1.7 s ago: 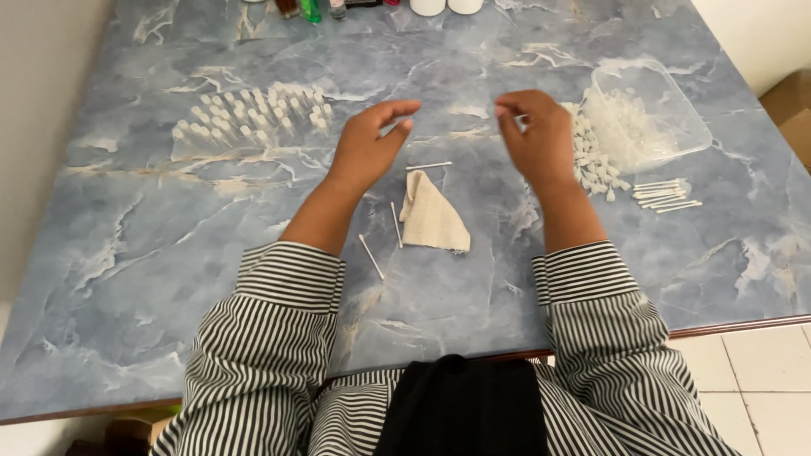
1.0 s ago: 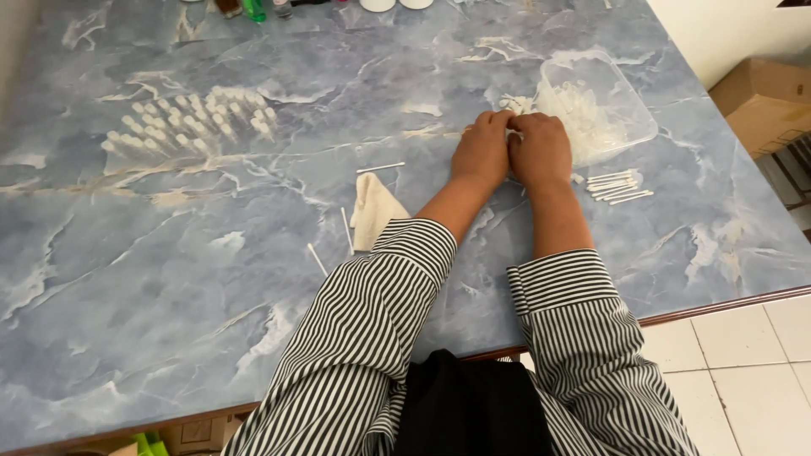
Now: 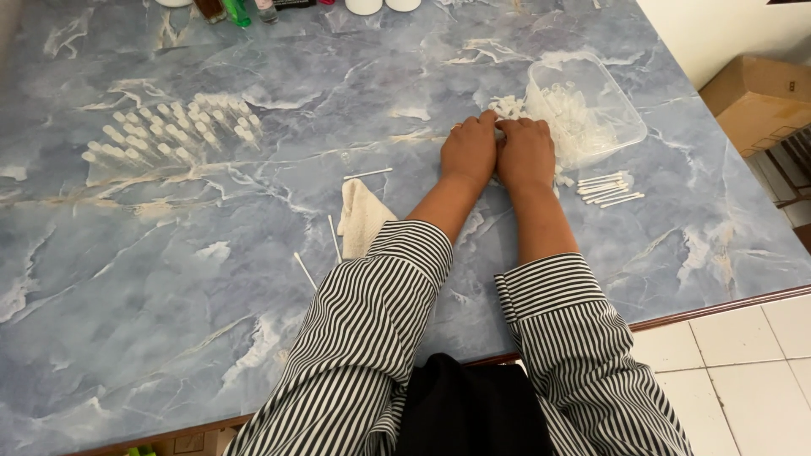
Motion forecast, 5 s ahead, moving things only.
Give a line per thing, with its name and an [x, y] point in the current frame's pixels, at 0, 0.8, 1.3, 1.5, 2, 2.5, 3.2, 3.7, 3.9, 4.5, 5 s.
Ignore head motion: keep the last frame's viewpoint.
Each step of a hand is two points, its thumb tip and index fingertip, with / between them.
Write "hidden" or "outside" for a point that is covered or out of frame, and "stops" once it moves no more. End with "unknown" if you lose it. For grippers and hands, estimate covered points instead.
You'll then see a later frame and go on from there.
white spray cap with thin stem: hidden [495, 127] [491, 112] [475, 113] [374, 162] [326, 162] [344, 173] [340, 176] [341, 175] [346, 172] [344, 167]
left hand: [484, 132]/[491, 120] [491, 137]/[495, 129] [493, 121]/[492, 108] [479, 126]/[478, 110] [376, 174]/[373, 150] [325, 170]/[319, 151] [341, 183]/[336, 163] [335, 184]/[325, 159] [335, 182]/[327, 158] [340, 185]/[333, 158] [342, 186]/[330, 159]
right hand: [503, 140]/[499, 130] [506, 132]/[497, 127] [499, 114]/[488, 113] [488, 116]/[476, 114] [385, 166]/[380, 162] [334, 172]/[335, 157] [348, 180]/[351, 161] [355, 172]/[355, 164] [352, 172]/[353, 166] [349, 177]/[350, 158] [355, 168]/[355, 161]

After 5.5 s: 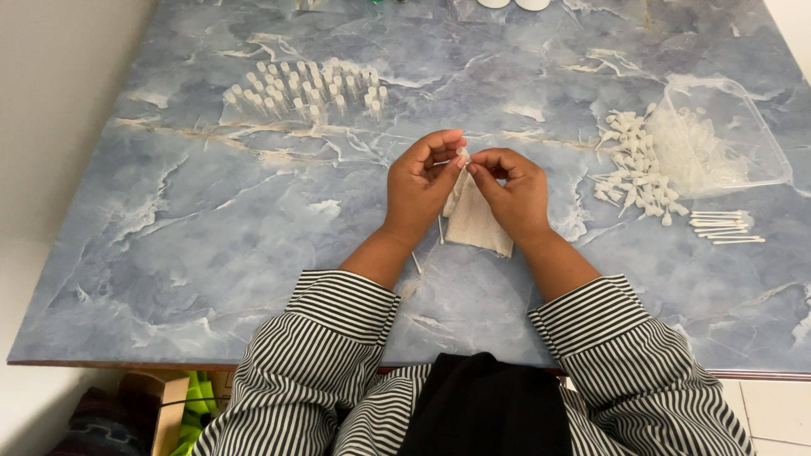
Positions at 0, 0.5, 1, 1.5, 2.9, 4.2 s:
white spray cap with thin stem: [464, 155] [462, 151] [474, 158] [485, 149] [469, 155] [474, 159]
left hand: [464, 158]/[458, 132] [467, 160]/[457, 128] [472, 169]/[469, 132] [470, 169]/[465, 134] [472, 162]/[468, 150] [477, 170]/[475, 146]
right hand: [468, 166]/[470, 160] [462, 168]/[461, 162] [470, 161]/[474, 152] [492, 149]/[489, 136] [468, 168]/[477, 137] [473, 163]/[478, 157]

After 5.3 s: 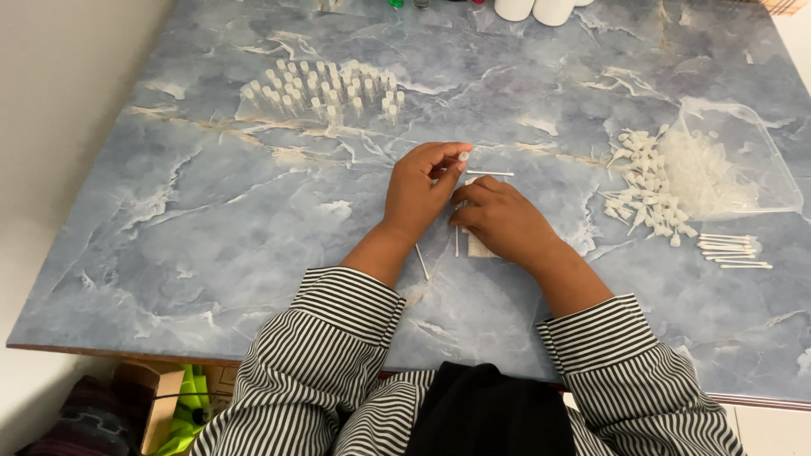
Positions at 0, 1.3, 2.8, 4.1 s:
white spray cap with thin stem: [464, 156] [460, 157] [469, 170] [471, 173]
white cotton swab: [457, 237] [491, 167] [489, 173] [488, 176]
left hand: [463, 163]/[467, 148] [461, 166]/[464, 149] [470, 176]/[477, 160] [473, 177]/[477, 164]
right hand: [461, 222]/[456, 222] [499, 169]/[502, 167] [499, 174]/[495, 178] [499, 177]/[498, 181]

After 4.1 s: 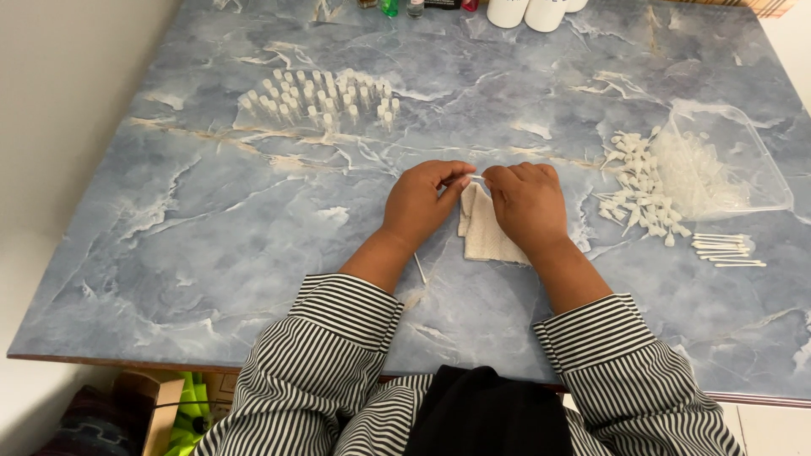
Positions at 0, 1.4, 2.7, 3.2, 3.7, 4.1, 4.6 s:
white spray cap with thin stem: [465, 176] [451, 159] [478, 175] [472, 170] [468, 167] [466, 162] [474, 169]
white cotton swab: [482, 179] [481, 195] [453, 220] stops
left hand: [467, 179]/[471, 167] [453, 165]/[454, 147] [480, 180]/[479, 169] [472, 175]/[468, 156] [469, 169]/[465, 148] [463, 166]/[462, 139] [465, 169]/[461, 142]
right hand: [494, 179]/[492, 183] [476, 198]/[474, 190] [481, 172]/[477, 168] [485, 174]/[484, 168] [468, 185]/[471, 183] [475, 184]/[480, 171] [479, 178]/[483, 168]

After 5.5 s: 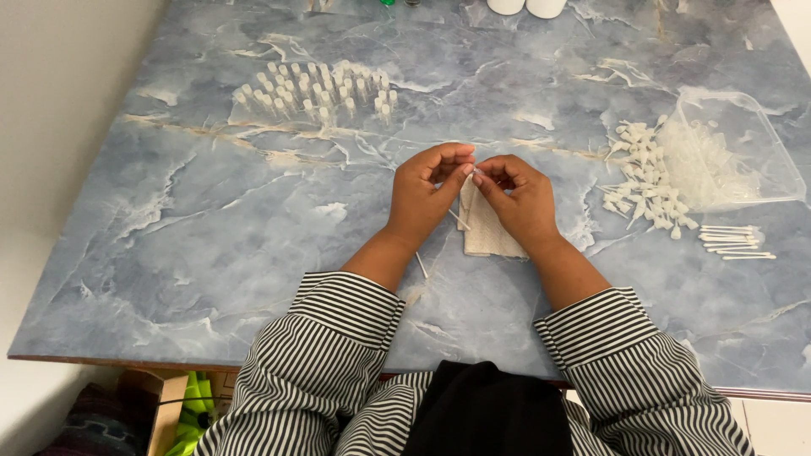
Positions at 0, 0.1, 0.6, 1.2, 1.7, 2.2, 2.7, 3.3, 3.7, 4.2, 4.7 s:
white spray cap with thin stem: [475, 168] [475, 167] [504, 137] [475, 146] [481, 149] [494, 134] [489, 139] [488, 129] [461, 126] [299, 106] [293, 111]
small clear vial: hidden hidden [478, 146] [469, 148] [470, 147] [479, 138] [470, 138] [480, 141] [453, 134] [304, 118] [295, 124]
left hand: [470, 165]/[469, 148] [465, 165]/[466, 147] [466, 168]/[466, 131] [472, 161]/[476, 143] [474, 165]/[472, 145] [476, 146]/[475, 115] [466, 142]/[466, 110] [476, 150]/[476, 123] [451, 141]/[451, 121] [304, 130]/[291, 111] [290, 130]/[289, 116]
right hand: [472, 178]/[478, 168] [478, 174]/[482, 165] [500, 139]/[500, 127] [477, 151]/[474, 140] [475, 157]/[477, 150] [494, 140]/[502, 127] [485, 145]/[497, 133] [484, 144]/[490, 131] [458, 137]/[464, 127] [324, 131]/[310, 112] [310, 147]/[293, 122]

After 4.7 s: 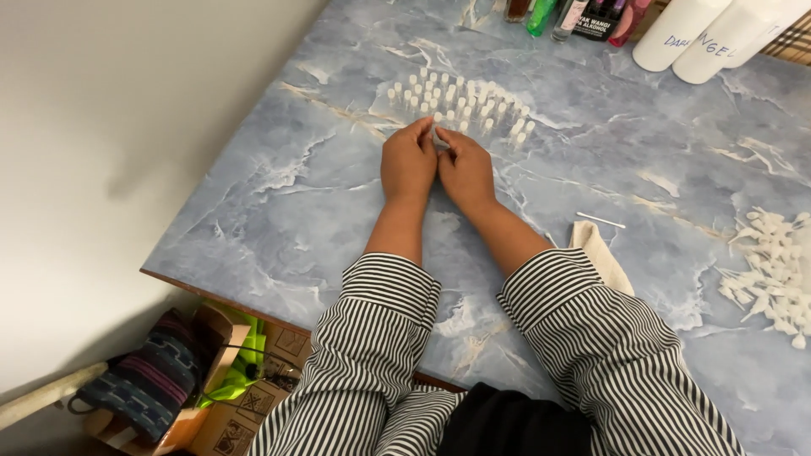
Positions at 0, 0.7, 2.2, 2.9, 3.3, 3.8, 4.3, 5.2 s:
left hand: [429, 135]/[432, 121] [425, 143]/[431, 125] [617, 218]/[631, 197] [617, 225]/[626, 209] [618, 226]/[625, 210] [621, 227]/[628, 209] [804, 227]/outside outside
right hand: [441, 155]/[434, 128] [440, 155]/[432, 132] [605, 218]/[607, 206] [601, 227]/[601, 219] [602, 227]/[601, 219] [604, 228]/[603, 220] [793, 207]/[791, 208] outside

